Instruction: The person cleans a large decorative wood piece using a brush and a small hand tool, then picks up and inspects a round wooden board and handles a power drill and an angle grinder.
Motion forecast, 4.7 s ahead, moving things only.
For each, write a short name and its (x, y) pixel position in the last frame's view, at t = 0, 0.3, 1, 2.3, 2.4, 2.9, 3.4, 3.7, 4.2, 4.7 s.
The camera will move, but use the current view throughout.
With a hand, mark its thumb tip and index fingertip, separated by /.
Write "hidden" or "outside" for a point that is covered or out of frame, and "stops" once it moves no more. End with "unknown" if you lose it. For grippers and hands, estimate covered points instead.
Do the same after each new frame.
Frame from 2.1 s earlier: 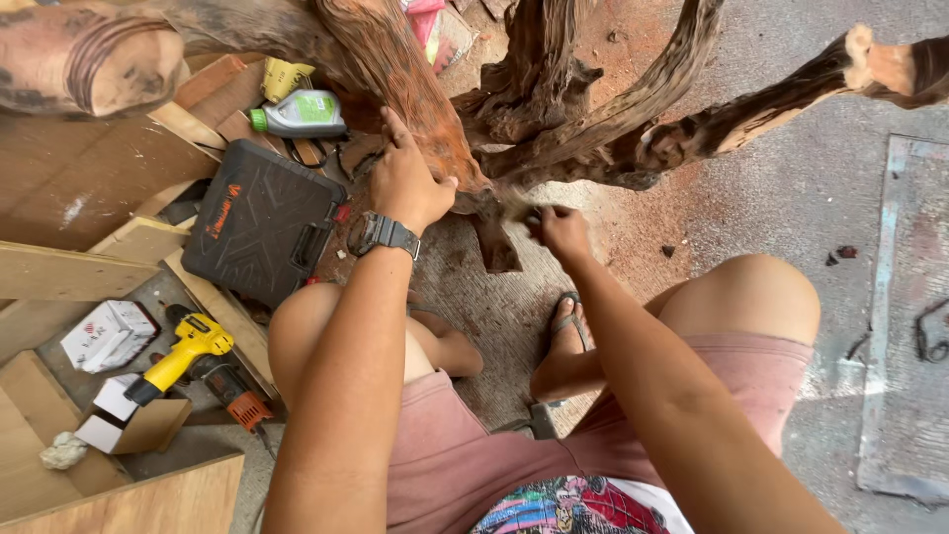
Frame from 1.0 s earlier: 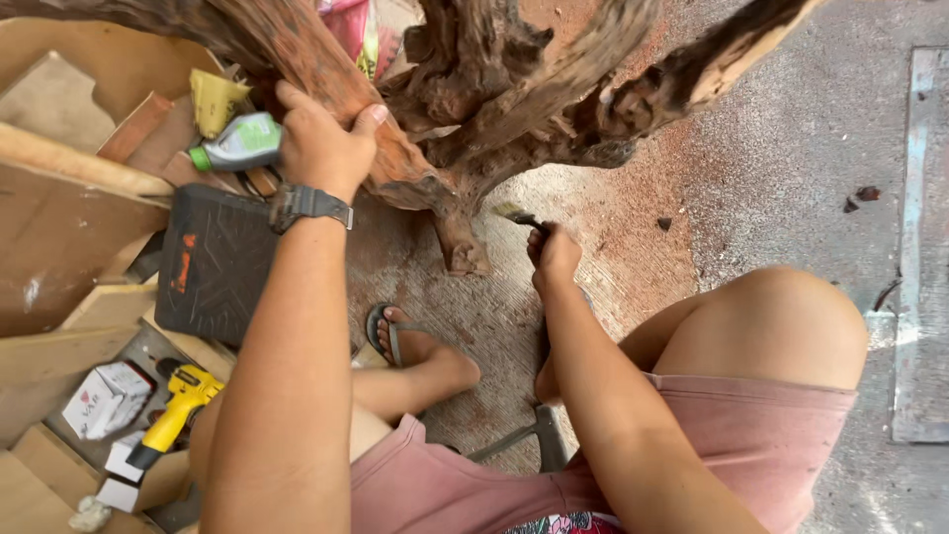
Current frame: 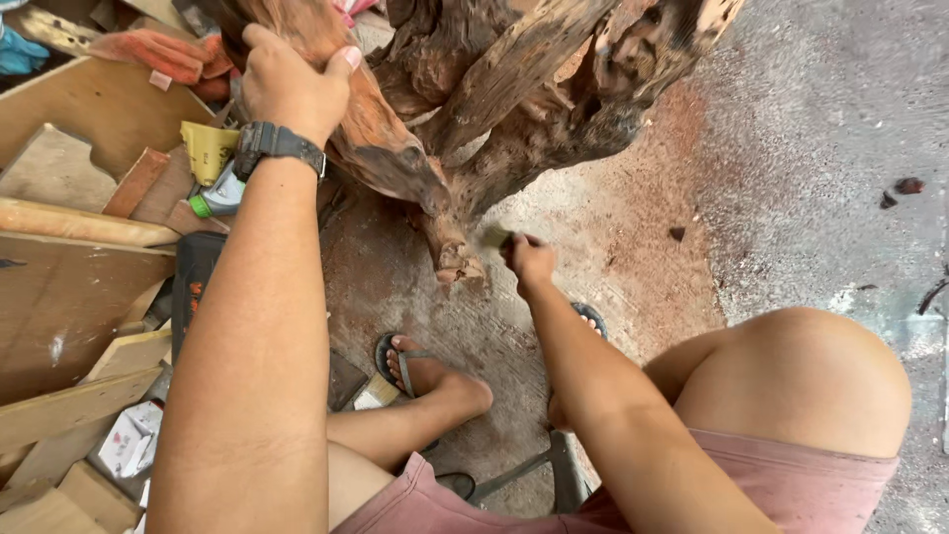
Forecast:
large branching driftwood root: (472, 111) (469, 108) (477, 112) (470, 195) (464, 197) (460, 192) (452, 184) (442, 208) (438, 200) (438, 200)
black-handled paintbrush: (506, 242) (554, 181) (640, 159) (787, 35) (720, 27) outside outside outside outside (529, 134)
left hand: (360, 44)/(279, 40) (362, 46)/(278, 40) (368, 72)/(289, 67) (381, 212)/(283, 203) (380, 213)/(282, 204) (375, 211)/(281, 208) (384, 219)/(275, 204) (400, 234)/(306, 192) (462, 241)/(415, 177) (438, 332)/(422, 274)
right hand: (516, 234)/(517, 238) (587, 214)/(574, 200) (648, 196)/(624, 173) (750, 50)/(761, 15) (747, 21)/(723, 32) (806, 10)/outside outside/(750, 22) outside outside (494, 125)/(503, 143)

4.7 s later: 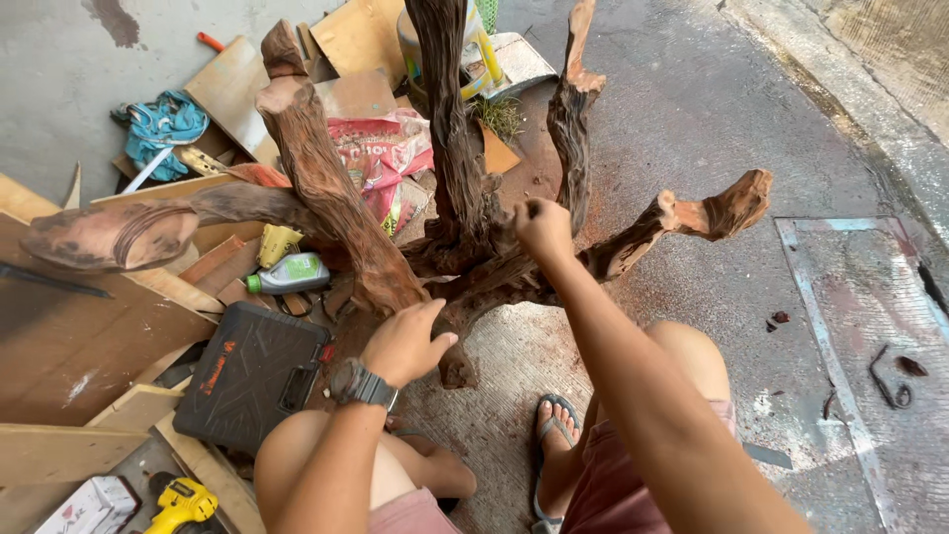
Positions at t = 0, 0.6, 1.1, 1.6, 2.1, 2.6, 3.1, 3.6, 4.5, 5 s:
large branching driftwood root: (467, 237) (462, 246) (461, 245) (454, 252) (451, 256) (449, 266) (446, 267) (436, 271) (455, 264) (440, 244)
black-handled paintbrush: (522, 217) (519, 197) (505, 261) (455, 302) (482, 358) (454, 337) (452, 342) (452, 378) (377, 248) (372, 240)
left hand: (454, 343)/(443, 309) (446, 336)/(430, 308) (433, 327)/(411, 297) (418, 339)/(395, 305) (412, 340)/(393, 306) (417, 338)/(396, 298) (416, 339)/(397, 306) (376, 342)/(364, 310) (354, 349)/(352, 311) (349, 346)/(337, 321)
right hand: (503, 209)/(507, 222) (523, 198)/(513, 197) (508, 261)/(499, 264) (472, 308)/(461, 304) (475, 353)/(476, 357) (465, 342)/(461, 339) (448, 349)/(448, 346) (446, 388)/(443, 386) (389, 261)/(379, 247) (393, 259)/(373, 249)

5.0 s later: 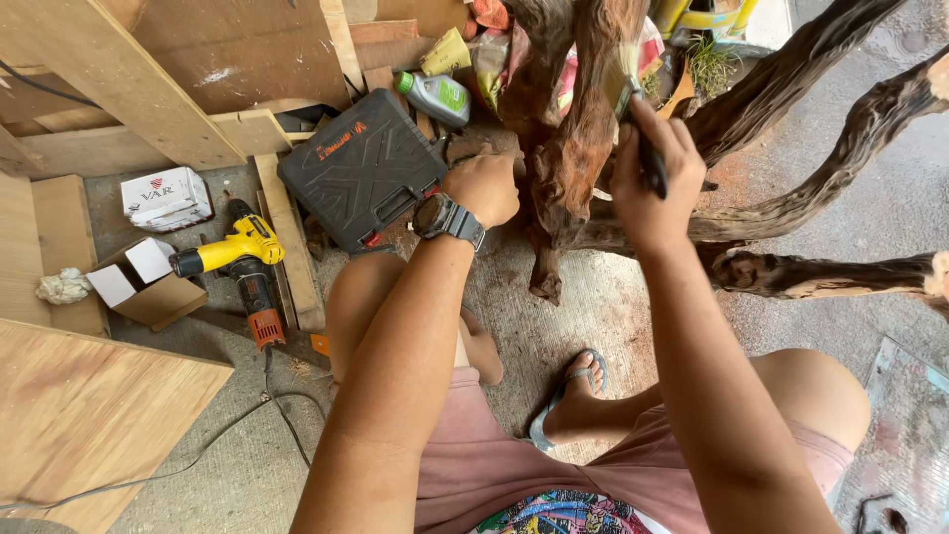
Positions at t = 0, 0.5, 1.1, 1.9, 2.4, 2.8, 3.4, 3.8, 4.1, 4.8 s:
large branching driftwood root: (690, 156) (644, 177) (653, 178) (692, 160) (711, 145) (707, 147) (697, 143) (688, 154) (699, 158) (682, 162)
black-handled paintbrush: (635, 107) (550, 178) (572, 199) outside outside outside outside (690, 1) outside outside
left hand: (513, 198)/(509, 167) (490, 186)/(484, 158) (488, 196)/(478, 166) (560, 199)/(553, 145) (583, 205)/(565, 142) (583, 200)/(557, 139) (588, 201)/(556, 138) (587, 188)/(555, 140) (582, 194)/(554, 146) (591, 195)/(573, 146)
right hand: (636, 140)/(628, 117) (529, 200)/(526, 194) (555, 223)/(557, 216) outside outside/(710, 0) outside outside (664, 18)/(655, 57) outside outside

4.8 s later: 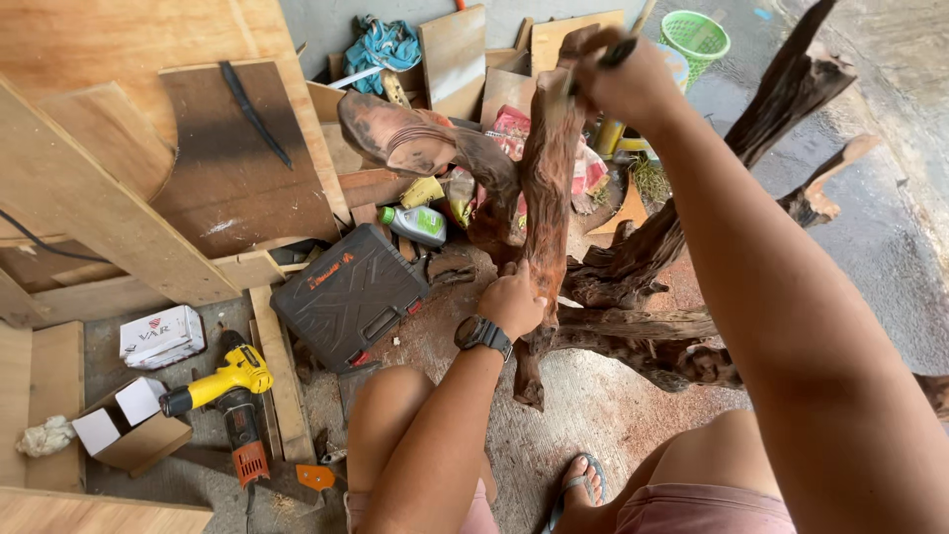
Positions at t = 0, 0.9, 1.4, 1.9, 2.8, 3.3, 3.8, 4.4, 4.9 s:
large branching driftwood root: (608, 282) (617, 277) (632, 330) (632, 330) (656, 298) (639, 290) (641, 291) (642, 280) (631, 283)
black-handled paintbrush: (590, 67) (566, 281) (566, 344) (654, 304) (627, 343) (597, 367) (577, 329) (619, 311) (588, 311)
left hand: (546, 306)/(526, 264) (525, 315)/(502, 283) (505, 374)/(489, 340) (495, 382)/(480, 348) (535, 294)/(513, 253) (530, 301)/(498, 250) (532, 302)/(501, 249) (536, 302)/(504, 249) (541, 304)/(508, 251)
right hand: (583, 74)/(576, 64) (557, 323)/(557, 298) (573, 351)/(560, 333) (676, 306)/(663, 290) (642, 337)/(635, 346) (581, 363)/(578, 368) (572, 338)/(568, 334) (610, 319)/(609, 309) (583, 302)/(580, 298)

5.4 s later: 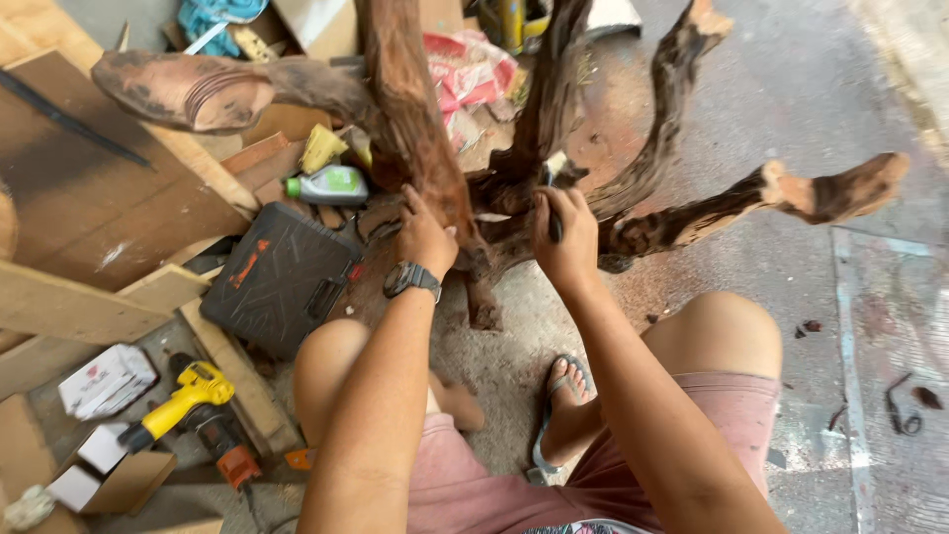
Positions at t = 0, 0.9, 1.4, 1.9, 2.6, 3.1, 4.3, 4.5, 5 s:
black-handled paintbrush: (553, 193) (557, 211) (578, 98) (641, 208) (549, 295) (494, 252) (500, 265) (502, 268) (493, 271)
left hand: (456, 232)/(402, 186) (491, 228)/(472, 197) (498, 228)/(483, 205) (495, 223)/(495, 220) (533, 325)/(547, 331) (507, 269)/(507, 264) (497, 282)/(495, 276) (502, 285)/(498, 278) (493, 285)/(491, 285)
right hand: (539, 201)/(533, 197) (538, 237)/(545, 237) (583, 153)/(572, 145) (605, 238)/(602, 233) (531, 294)/(524, 304) (713, 157)/(756, 128) (610, 243)/(649, 214) (635, 210)/(677, 162) (661, 234)/(724, 183)

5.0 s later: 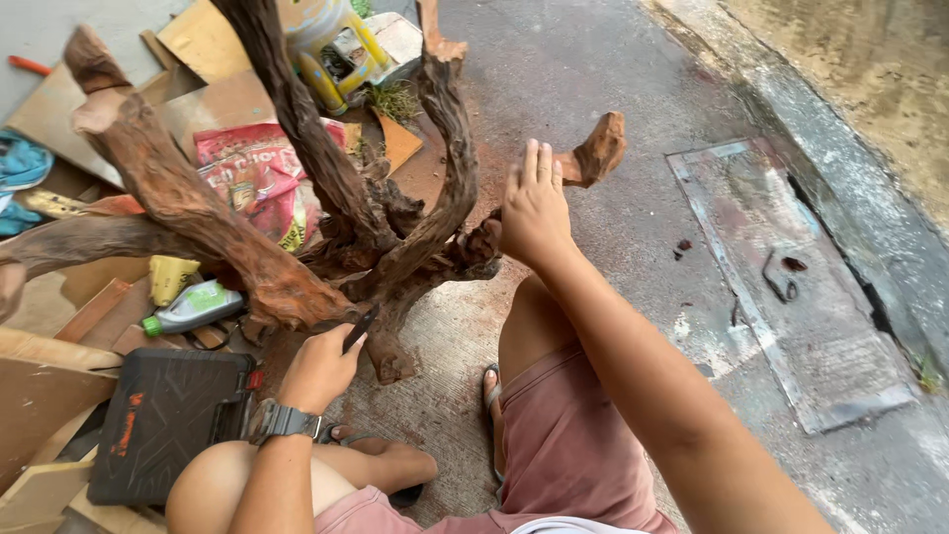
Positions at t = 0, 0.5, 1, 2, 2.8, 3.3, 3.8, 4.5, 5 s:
black-handled paintbrush: (356, 332) (347, 335) (345, 337) (112, 295) (83, 304) (58, 335) (89, 317) (79, 330) (85, 330)
left hand: (358, 347)/(362, 345) (348, 353)/(353, 343) (346, 355)/(351, 342) (70, 315)/(24, 261) (58, 323)/(5, 274) (80, 314)/outside (79, 314)/(2, 270) (40, 329)/outside (58, 342)/outside
right hand: (488, 237)/(518, 175) (495, 190)/(541, 139) (489, 257)/(523, 212) (491, 217)/(536, 149) (495, 229)/(507, 164) (507, 201)/(535, 137) (498, 205)/(533, 139) (502, 217)/(521, 167) (506, 217)/(516, 171)

